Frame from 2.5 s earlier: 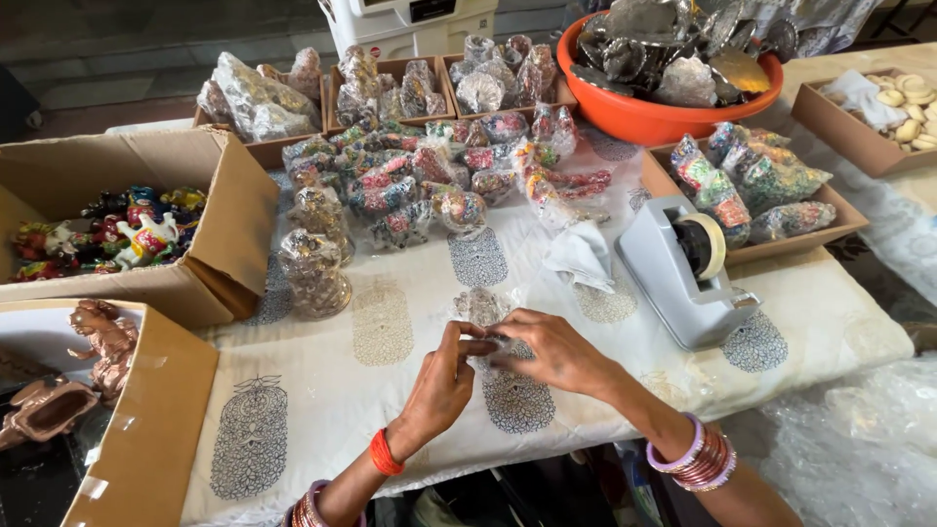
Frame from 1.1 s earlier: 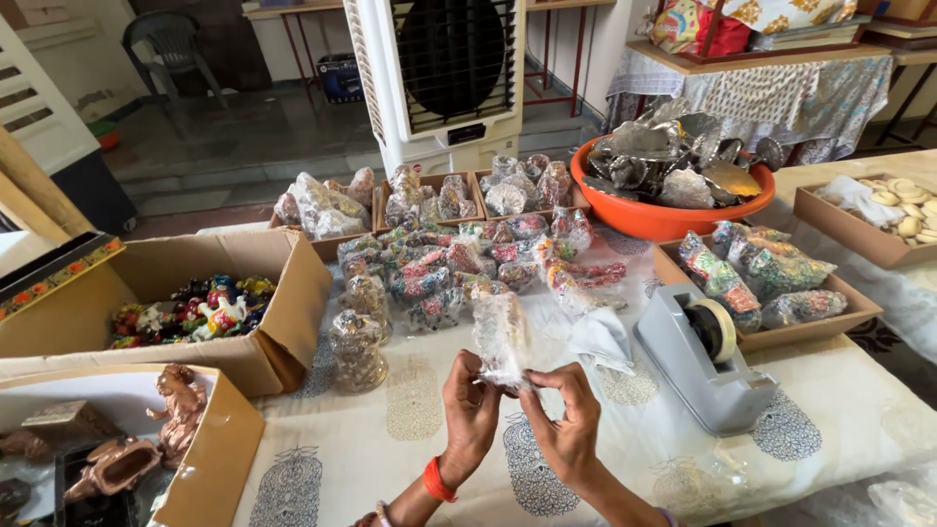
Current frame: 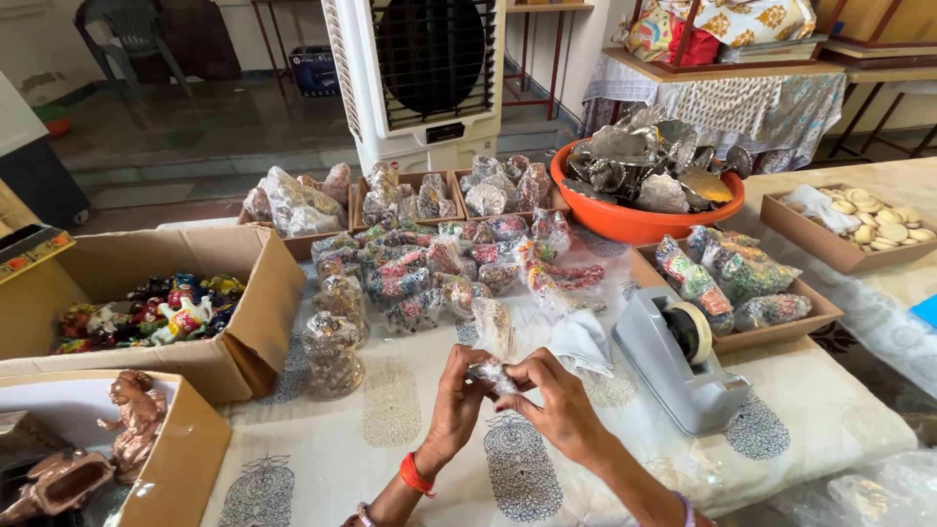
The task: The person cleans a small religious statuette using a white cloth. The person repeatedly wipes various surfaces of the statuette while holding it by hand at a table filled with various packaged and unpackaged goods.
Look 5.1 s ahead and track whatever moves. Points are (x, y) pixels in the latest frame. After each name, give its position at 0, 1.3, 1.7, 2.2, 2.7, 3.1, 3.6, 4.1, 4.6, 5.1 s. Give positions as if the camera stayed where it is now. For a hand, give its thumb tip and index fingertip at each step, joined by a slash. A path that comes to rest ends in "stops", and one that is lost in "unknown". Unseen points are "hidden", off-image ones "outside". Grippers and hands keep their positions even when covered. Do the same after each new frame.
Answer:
silver statuette in clear plastic wrap: (493, 348) (475, 357) (451, 369) (458, 350) (466, 354) (479, 352) (490, 357) (492, 363) (495, 361) (502, 357)
left hand: (489, 383)/(493, 361) (465, 376)/(455, 346) (412, 337)/(438, 351) (448, 348)/(437, 351) (451, 348)/(462, 329) (475, 356)/(483, 354) (488, 370)/(471, 377) (498, 369)/(480, 341) (497, 372)/(489, 330) (512, 381)/(495, 341)
right hand: (503, 403)/(513, 374) (499, 339)/(482, 328) (474, 402)/(462, 340) (492, 402)/(474, 343) (513, 387)/(495, 372) (498, 361)/(491, 351) (505, 373)/(492, 367) (518, 369)/(510, 359) (512, 361)/(509, 352) (512, 359)/(519, 343)

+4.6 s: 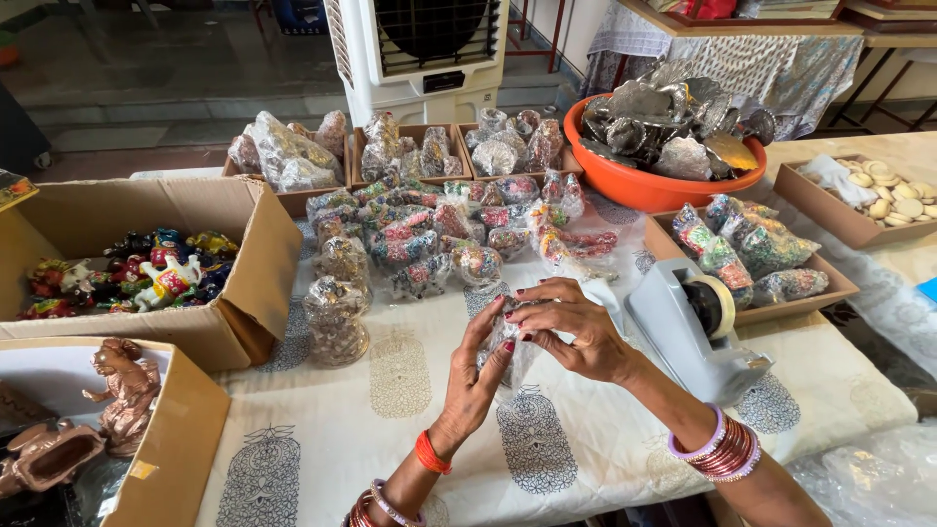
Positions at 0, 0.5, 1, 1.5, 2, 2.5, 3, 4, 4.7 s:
silver statuette in clear plastic wrap: (507, 337) (513, 332) (515, 340) (509, 347) (511, 349) (513, 353) (510, 353) (552, 337) (549, 338)
left hand: (508, 348)/(499, 303) (523, 358)/(504, 314) (524, 359)/(509, 331) (511, 353)/(511, 345) (515, 359)/(514, 345) (520, 366)/(510, 350) (509, 354)/(510, 351) (550, 343)/(547, 342) (546, 343)/(543, 341)
right hand: (525, 338)/(522, 328) (526, 336)/(534, 320) (523, 342)/(511, 292) (526, 364)/(499, 332) (537, 359)/(522, 340) (524, 347)/(520, 340) (535, 322)/(519, 294) (761, 349)/(750, 344) (766, 381)/(755, 388)

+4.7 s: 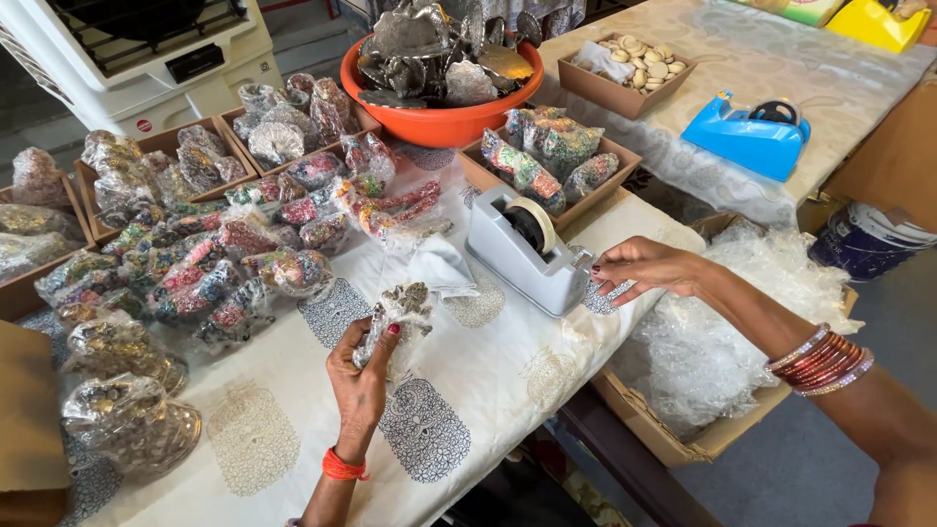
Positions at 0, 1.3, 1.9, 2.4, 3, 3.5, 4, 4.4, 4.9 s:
silver statuette in clear plastic wrap: (395, 322) (388, 319) (389, 313) (390, 312) (383, 314) (387, 318) (390, 319) (413, 317) (418, 314)
left hand: (393, 330)/(391, 327) (384, 326)/(382, 320) (388, 325)/(384, 321) (383, 321)/(377, 316) (386, 319)/(390, 315) (384, 319)/(391, 312) (389, 322)/(393, 311) (403, 329)/(407, 316) (407, 332)/(408, 319)
right hand: (596, 275)/(592, 282) (585, 268)/(582, 276) (582, 275)/(586, 277) (625, 268)/(624, 260) (410, 330)/(404, 328) (403, 313)/(395, 308) (404, 323)/(395, 309) (422, 322)/(395, 278) (412, 315)/(414, 303)

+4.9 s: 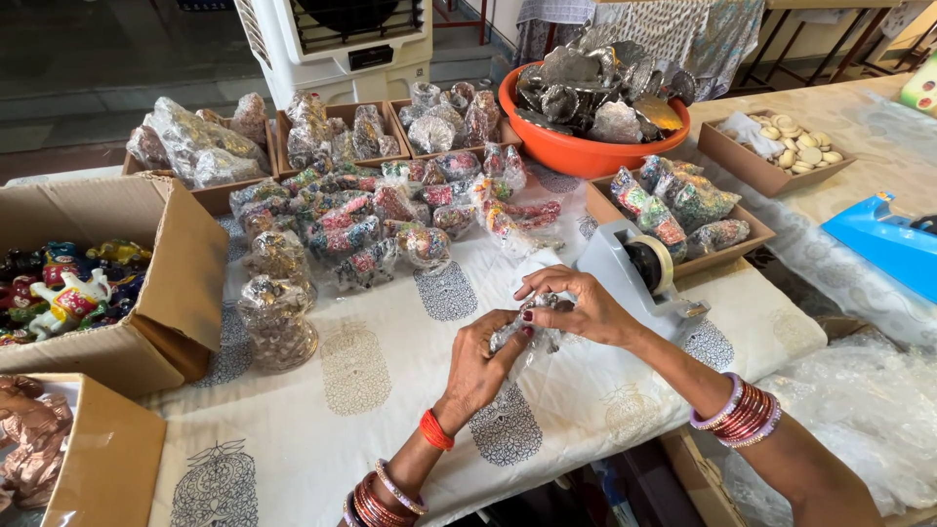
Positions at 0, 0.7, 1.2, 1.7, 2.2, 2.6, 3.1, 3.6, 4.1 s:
silver statuette in clear plastic wrap: (536, 322) (470, 289) (483, 276) (504, 273) (465, 277) (444, 267) (454, 267) (456, 255) (457, 254)
left hand: (524, 335)/(525, 324) (442, 291)/(456, 282) (439, 297)/(469, 268) (479, 332)/(474, 256) (478, 305)/(468, 274) (450, 299)/(438, 278) (447, 316)/(451, 291) (481, 333)/(466, 289) (425, 284)/(445, 268)
right hand: (532, 322)/(533, 312) (480, 356)/(466, 314) (511, 326)/(479, 318) (535, 287)/(518, 282) (500, 309)/(486, 291) (492, 320)/(486, 297) (476, 320)/(474, 288) (479, 301)/(483, 289) (483, 292)/(488, 275)

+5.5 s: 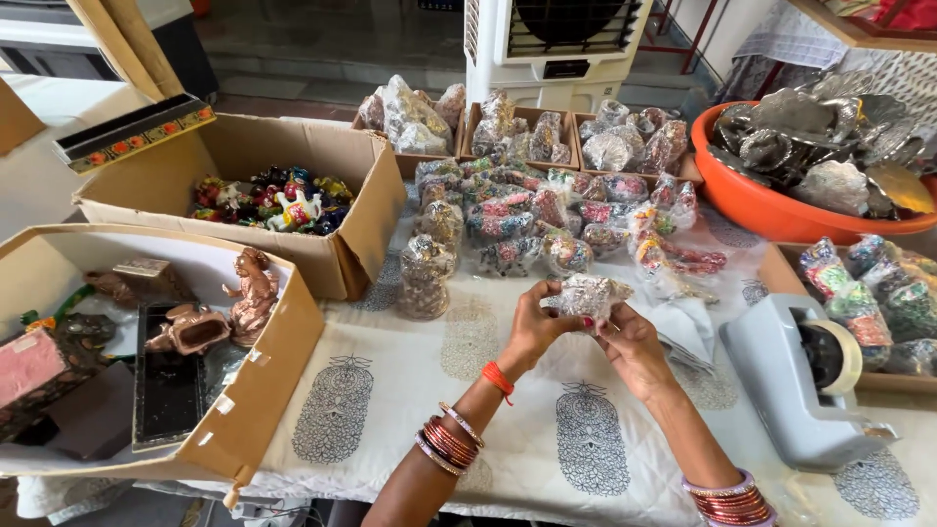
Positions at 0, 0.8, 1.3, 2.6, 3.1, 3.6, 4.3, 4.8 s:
silver statuette in clear plastic wrap: (589, 299) (573, 270) (571, 236) (497, 274) (491, 278) (486, 284) (487, 285) (481, 279)
left hand: (589, 324)/(571, 292) (560, 290)/(548, 263) (544, 240)/(546, 212) (466, 302)/(434, 267) (461, 291)/(399, 241) (455, 291)/(414, 258) stops
right hand: (599, 326)/(601, 310) (571, 291)/(570, 275) (568, 256)/(569, 235) (504, 285)/(503, 277) (501, 287)/(500, 277) (500, 295)/(497, 284) (495, 286)/(497, 285) (488, 279)/(488, 278)

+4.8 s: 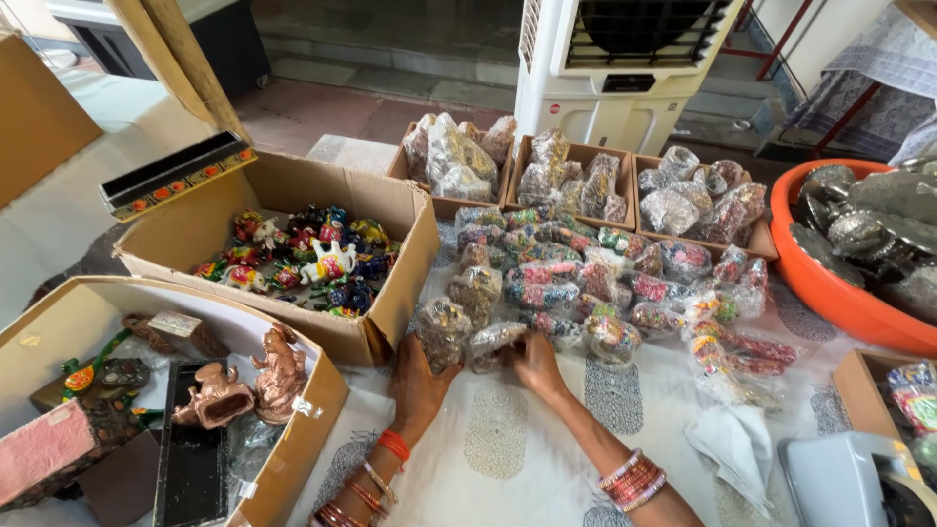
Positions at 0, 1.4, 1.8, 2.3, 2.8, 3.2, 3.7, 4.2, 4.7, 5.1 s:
plastic-wrapped golden figurine with round base: (442, 332) (461, 341) stops
plastic-wrapped golden figurine: (476, 293) (476, 293) (476, 293) (476, 293) (476, 293) (480, 297) (467, 292) (455, 295) (462, 301) (462, 301)
small plastic-wrapped brown figurine: (474, 258) (474, 258) (488, 257) (489, 257) (500, 258) (505, 265) (505, 265) (505, 265) (505, 265) (500, 273)
left hand: (460, 366)/(418, 332) (469, 280)/(471, 258) (508, 266)/(475, 245) (488, 247)/(485, 235) (491, 248)/(487, 245) (491, 295)/(481, 252) (466, 284)/(469, 249) (452, 268)/(467, 262) (476, 290)/(485, 223) (489, 264)/(493, 251)

